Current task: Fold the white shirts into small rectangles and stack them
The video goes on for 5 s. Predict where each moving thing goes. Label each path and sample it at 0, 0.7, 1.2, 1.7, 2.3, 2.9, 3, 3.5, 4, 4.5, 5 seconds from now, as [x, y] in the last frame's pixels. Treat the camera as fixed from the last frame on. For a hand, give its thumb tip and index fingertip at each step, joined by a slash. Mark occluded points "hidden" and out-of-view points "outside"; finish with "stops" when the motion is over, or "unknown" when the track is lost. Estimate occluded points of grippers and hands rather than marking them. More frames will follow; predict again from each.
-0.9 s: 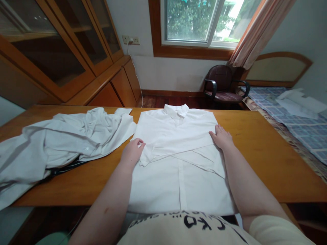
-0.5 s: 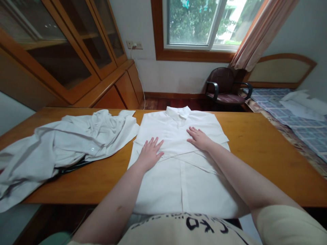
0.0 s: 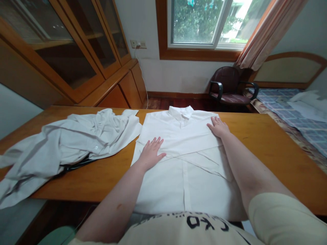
white collared shirt: [184, 159] [184, 159] [184, 159] [184, 159] [184, 159] [184, 159] [186, 159] [186, 158] [188, 162] [187, 170] [189, 154]
left hand: [165, 153]/[163, 140] [176, 150]/[173, 139] [167, 152]/[167, 141] [155, 147]/[150, 137] [160, 132]/[156, 123] [152, 120]/[147, 116] [152, 119]/[147, 117] [153, 121]/[151, 121] [143, 130]/[143, 129] [141, 149]/[140, 149] [151, 127]/[150, 127]
right hand: [208, 123]/[212, 117] [181, 140]/[183, 129] [198, 136]/[201, 127] [210, 133]/[214, 126] [212, 132]/[216, 124] [224, 127]/[228, 124] [225, 124]/[226, 124] [223, 122]/[225, 123] [242, 134]/[240, 135] [236, 155]/[235, 157] [231, 131]/[232, 132]

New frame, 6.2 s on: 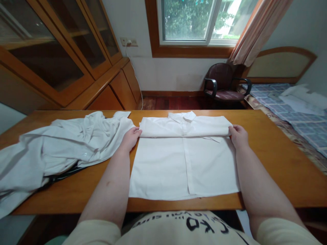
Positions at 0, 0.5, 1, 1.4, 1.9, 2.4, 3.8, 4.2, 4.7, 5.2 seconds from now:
white collared shirt: [184, 155] [185, 156] [185, 159] [186, 160] stops
left hand: [143, 131]/[142, 130] [143, 129]/[140, 123] [145, 131]/[147, 130] [145, 136]/[148, 136] [144, 134]/[146, 131] [145, 134]/[147, 143] [164, 158]/[171, 159] [166, 185]/[170, 175] [144, 127]/[141, 130] [146, 130]/[142, 127]
right hand: [229, 127]/[229, 128] [226, 129]/[229, 124] [225, 128]/[226, 127] [232, 129]/[232, 129] [231, 129]/[230, 129] [234, 130]/[233, 142] [212, 159]/[209, 161] [212, 189]/[208, 179] [224, 126]/[228, 130] [225, 121]/[223, 123]

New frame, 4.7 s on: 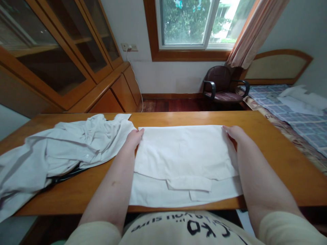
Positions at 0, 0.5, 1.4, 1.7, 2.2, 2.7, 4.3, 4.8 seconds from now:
left hand: [144, 129]/[142, 132] [146, 132]/[142, 129] [144, 127]/[139, 123] [174, 133]/[172, 125] [155, 134]/[149, 126] unknown
right hand: [222, 127]/[226, 131] [223, 122]/[222, 124] [220, 121]/[225, 116] [180, 133]/[180, 125] [205, 128]/[208, 122] [231, 128]/[229, 127] [222, 135]/[221, 138] [228, 146]/[227, 150]

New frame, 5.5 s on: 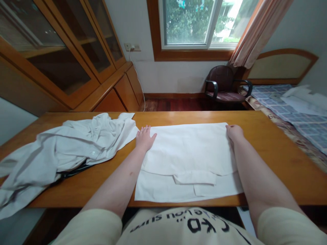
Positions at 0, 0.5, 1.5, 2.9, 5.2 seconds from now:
white collared shirt: [189, 161] [189, 161] [189, 161] [184, 149] [186, 149]
left hand: [155, 133]/[149, 126] [155, 134]/[149, 126] [182, 141]/[177, 131] [163, 146]/[160, 136] [151, 129]/[150, 129]
right hand: [226, 126]/[226, 128] [214, 125]/[215, 120] [183, 141]/[183, 132] [192, 141]/[193, 133] unknown

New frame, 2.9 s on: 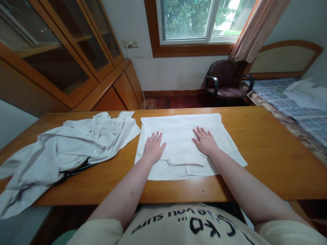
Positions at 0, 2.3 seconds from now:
left hand: [165, 143]/[161, 133] [152, 127]/[151, 127]

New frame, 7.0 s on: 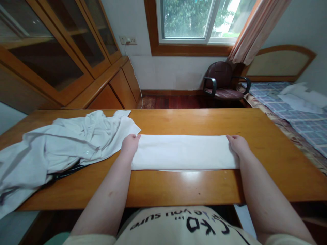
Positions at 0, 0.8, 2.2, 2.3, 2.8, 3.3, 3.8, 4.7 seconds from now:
left hand: [140, 135]/[138, 139] [158, 135]/[155, 128] [180, 151]/[181, 141] [181, 153]/[180, 142] [149, 157]/[149, 146] [161, 147]/[159, 137] [159, 146]/[158, 136] [134, 151]/[128, 144]
right hand: [227, 135]/[227, 140] [211, 134]/[215, 127] [180, 156]/[182, 142] [179, 158]/[181, 143] [212, 155]/[217, 143] [196, 150]/[201, 138] [199, 145]/[201, 136] [203, 146]/[208, 137]

